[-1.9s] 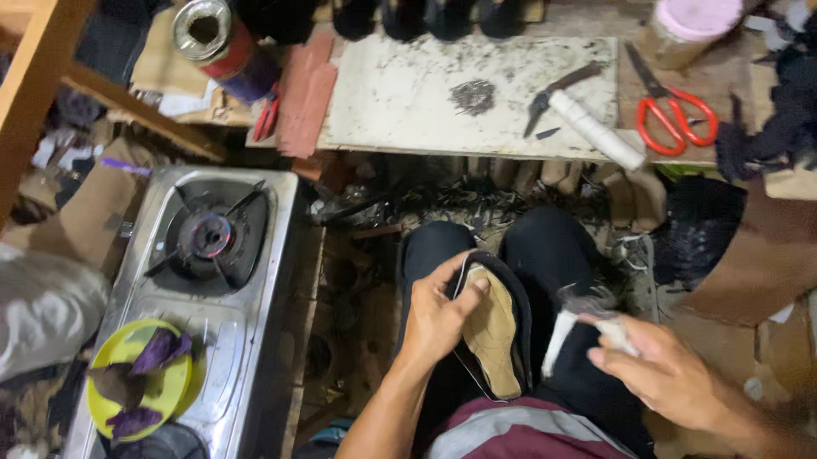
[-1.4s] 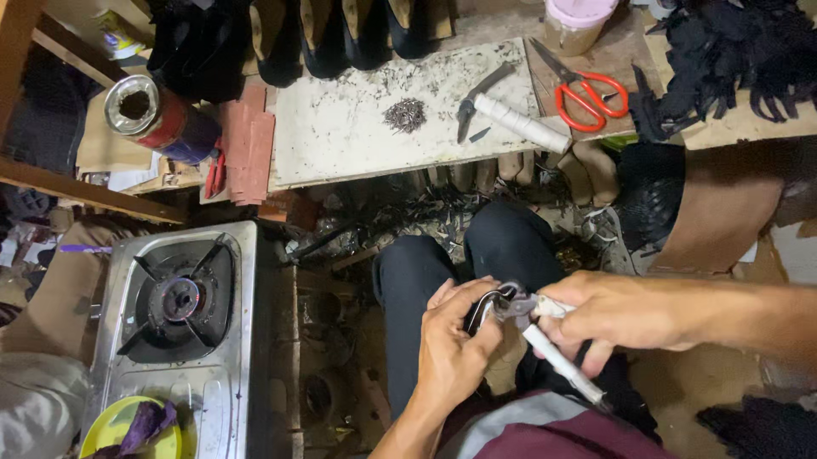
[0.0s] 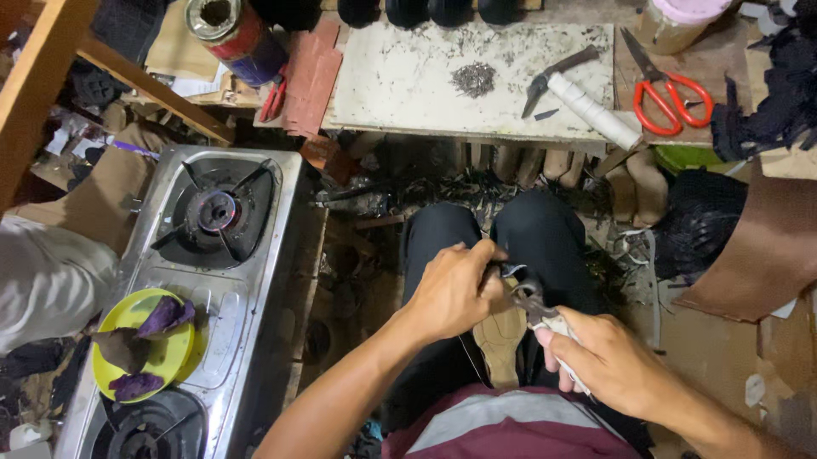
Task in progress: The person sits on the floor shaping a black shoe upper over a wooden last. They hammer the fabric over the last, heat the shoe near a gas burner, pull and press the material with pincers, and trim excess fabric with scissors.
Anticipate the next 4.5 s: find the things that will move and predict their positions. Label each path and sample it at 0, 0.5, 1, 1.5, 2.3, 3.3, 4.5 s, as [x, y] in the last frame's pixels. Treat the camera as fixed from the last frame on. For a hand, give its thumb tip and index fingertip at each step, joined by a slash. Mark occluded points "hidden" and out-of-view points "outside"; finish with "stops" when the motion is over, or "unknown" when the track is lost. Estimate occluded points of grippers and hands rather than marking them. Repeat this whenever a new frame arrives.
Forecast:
black shoe upper on wooden last: [500, 325] [501, 324] [486, 315] [506, 270] [450, 299] [495, 343] [502, 354]
pincers with white wrapped handles: [551, 329] [591, 316] [568, 379] [578, 377] stops
left hand: [494, 280]/[499, 257] [491, 298]/[498, 253] [479, 282]/[474, 240] [406, 236]/[386, 200] [409, 277]/[422, 255] [449, 286]/[458, 288] [461, 309]/[480, 302]
right hand: [541, 331]/[554, 352] [594, 329]/[584, 298] [572, 388]/[577, 378] [577, 321]/[565, 281] [507, 376]/[508, 323] [534, 283]/[535, 283] [545, 326]/[555, 326]

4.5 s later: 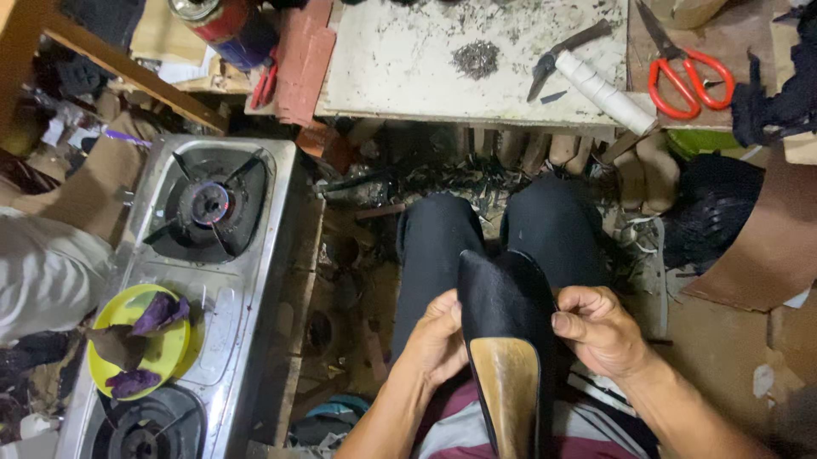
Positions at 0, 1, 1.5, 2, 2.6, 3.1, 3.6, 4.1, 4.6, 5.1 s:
black shoe upper on wooden last: [507, 351] [502, 234] [506, 264] [503, 272] [504, 268] [499, 271] [501, 269] [485, 278] [503, 231] [498, 233]
pincers with white wrapped handles: [600, 389] [600, 389] [590, 393] [603, 277] [593, 260] [605, 257] [647, 262] [622, 312] [534, 321] [465, 314]
left hand: [464, 305]/[484, 296] [536, 266]/[501, 220] [544, 291]/[528, 245] [538, 296]/[527, 263] [543, 291]/[536, 257] [538, 293]/[532, 259] [540, 293]/[529, 261] [579, 259]/[572, 240] [451, 268]/[437, 240] [442, 299]/[444, 269]
right hand: [553, 322]/[563, 322] [519, 272]/[530, 272] [572, 421]/[565, 384] [577, 290]/[562, 278] [576, 289]/[586, 282] [589, 272]/[589, 276] [593, 270]/[586, 290] [588, 306]/[585, 326] [515, 311]/[512, 317] [492, 314]/[483, 290]

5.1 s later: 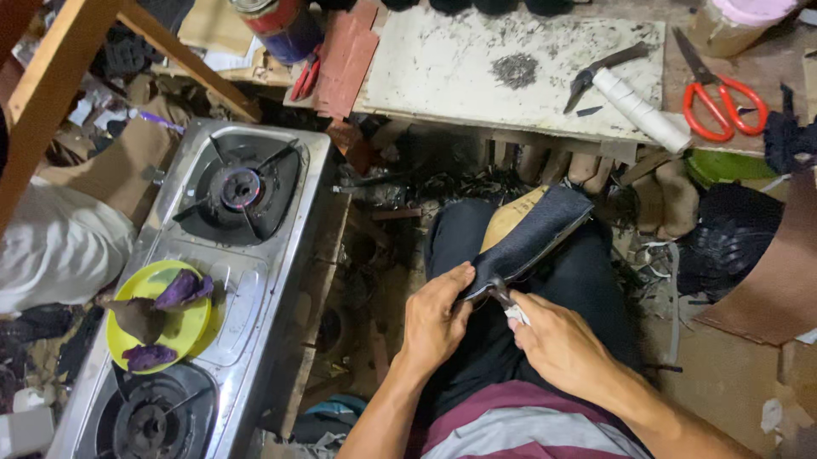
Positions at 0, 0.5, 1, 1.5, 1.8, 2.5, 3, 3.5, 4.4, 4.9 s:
black shoe upper on wooden last: [526, 242] [517, 245] [522, 243] [524, 242] [530, 247] [467, 343] [519, 310] [573, 325] [581, 331] [582, 333]
pincers with white wrapped handles: [513, 310] [508, 300] [539, 315] [517, 337] [522, 337] [587, 229] [579, 118] [611, 282] [629, 299] [638, 306]
left hand: [464, 303]/[469, 274] [461, 301]/[467, 264] [474, 278]/[475, 249] [476, 306]/[472, 256] [480, 314]/[484, 265] [420, 323]/[436, 284] [519, 293]/[513, 255] [583, 295]/[576, 249] [594, 295]/[583, 249] [595, 288]/[592, 249]
right hand: [515, 322]/[507, 298] [517, 315]/[528, 315] [531, 323]/[534, 309] [515, 343]/[508, 348] [518, 345]/[513, 354] [583, 246]/[598, 244] [569, 122]/[577, 119] [643, 302]/[612, 267] [658, 322]/[621, 273] [650, 327]/[615, 286]

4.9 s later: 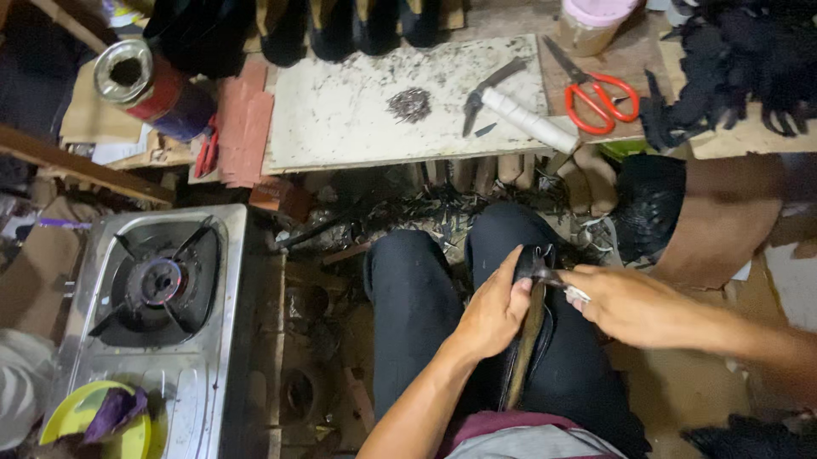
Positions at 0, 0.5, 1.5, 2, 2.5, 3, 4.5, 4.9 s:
black shoe upper on wooden last: [526, 329] [526, 329] [530, 336] [533, 341] [530, 344] [526, 342] [527, 360] [512, 359]
pincers with white wrapped handles: [569, 289] [557, 284] [564, 290] [567, 295] [570, 304] [563, 308] [561, 333] [533, 345]
left hand: [526, 284]/[517, 246] [522, 278]/[518, 249] [535, 278]/[539, 250] [535, 290]/[538, 264] [534, 293]/[534, 267] [530, 289]/[529, 269] [523, 317]/[528, 290] [505, 316]/[513, 285]
right hand: [583, 307]/[546, 275] [584, 300]/[542, 257] [608, 311]/[568, 265] [611, 319]/[576, 271] [599, 325]/[568, 276] [580, 333]/[562, 277] [588, 365]/[557, 323] [544, 364]/[539, 311]

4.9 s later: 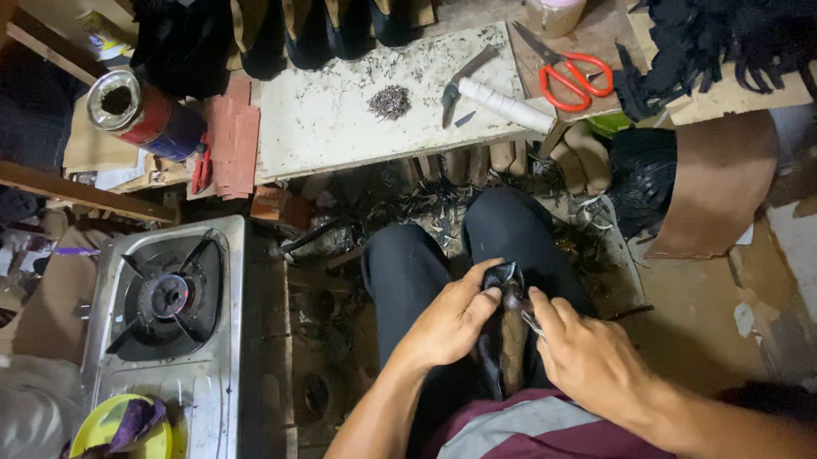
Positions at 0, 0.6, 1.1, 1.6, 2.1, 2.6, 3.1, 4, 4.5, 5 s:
black shoe upper on wooden last: [506, 334] [479, 336] [485, 318] [472, 304] [476, 309] [475, 306] [480, 310] [479, 308] [478, 308] [467, 304]
pincers with white wrapped handles: [534, 324] [512, 352] [549, 374] stops
hammer with white handle: [492, 101] [492, 101] [492, 101] [489, 81] [501, 252] [597, 252] [508, 254] [584, 245] [503, 255] [529, 190]
left hand: [495, 293]/[502, 263] [449, 299]/[456, 286] [454, 263]/[465, 250] [420, 223]/[466, 227] [420, 224]/[470, 225] [412, 226]/[468, 226] [412, 225]/[471, 225] [415, 226]/[473, 227] [419, 224]/[468, 225] [433, 225]/[456, 216]
right hand: [540, 338]/[531, 287] [533, 363]/[509, 309] [505, 185]/[508, 151] [473, 87]/[483, 46] [489, 271]/[490, 240] [505, 276]/[502, 264] [524, 282]/[520, 263] [556, 259]/[555, 215] [506, 280]/[513, 251] [529, 219]/[545, 197]

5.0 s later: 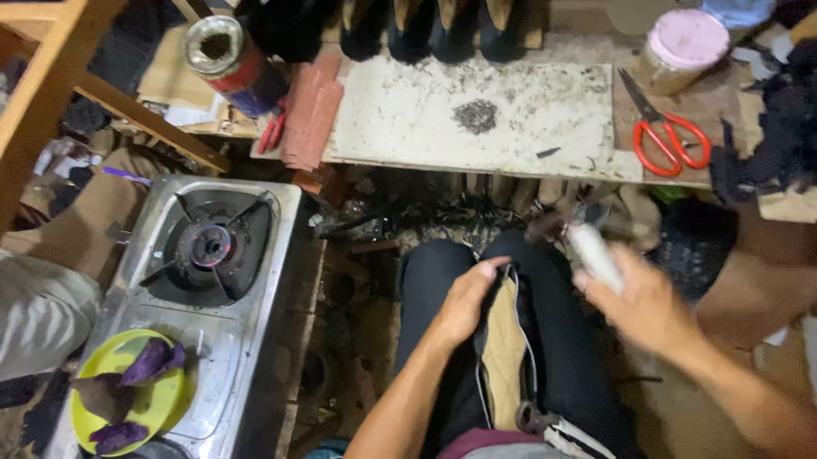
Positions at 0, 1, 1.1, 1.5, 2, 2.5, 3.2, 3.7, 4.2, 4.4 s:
black shoe upper on wooden last: [503, 349] [503, 354] [506, 351] [537, 373] [572, 387] [549, 368] [488, 329] [513, 364] [510, 359] [502, 361]
pincers with white wrapped handles: [559, 433] [549, 429] [575, 430] [592, 386] [631, 377] [592, 367] [519, 330] [542, 363] [548, 341] [535, 352]
hammer with white handle: [592, 252] [626, 179] stops
left hand: [491, 263]/[511, 256] [502, 317]/[502, 281] [504, 319]/[501, 282] [548, 356]/[537, 304] [586, 383]/[574, 325] [559, 360]/[547, 307] [472, 297]/[484, 266] [502, 337]/[497, 297] [509, 349]/[504, 300] [490, 330]/[494, 296]
right hand: [584, 280]/[604, 262] [550, 435]/[539, 416] [560, 409]/[549, 399] [594, 407]/[582, 399] [659, 409]/[632, 384] [595, 385]/[586, 333] [533, 326]/[518, 283] [552, 390]/[550, 380] [576, 368]/[533, 307] [542, 360]/[522, 312]

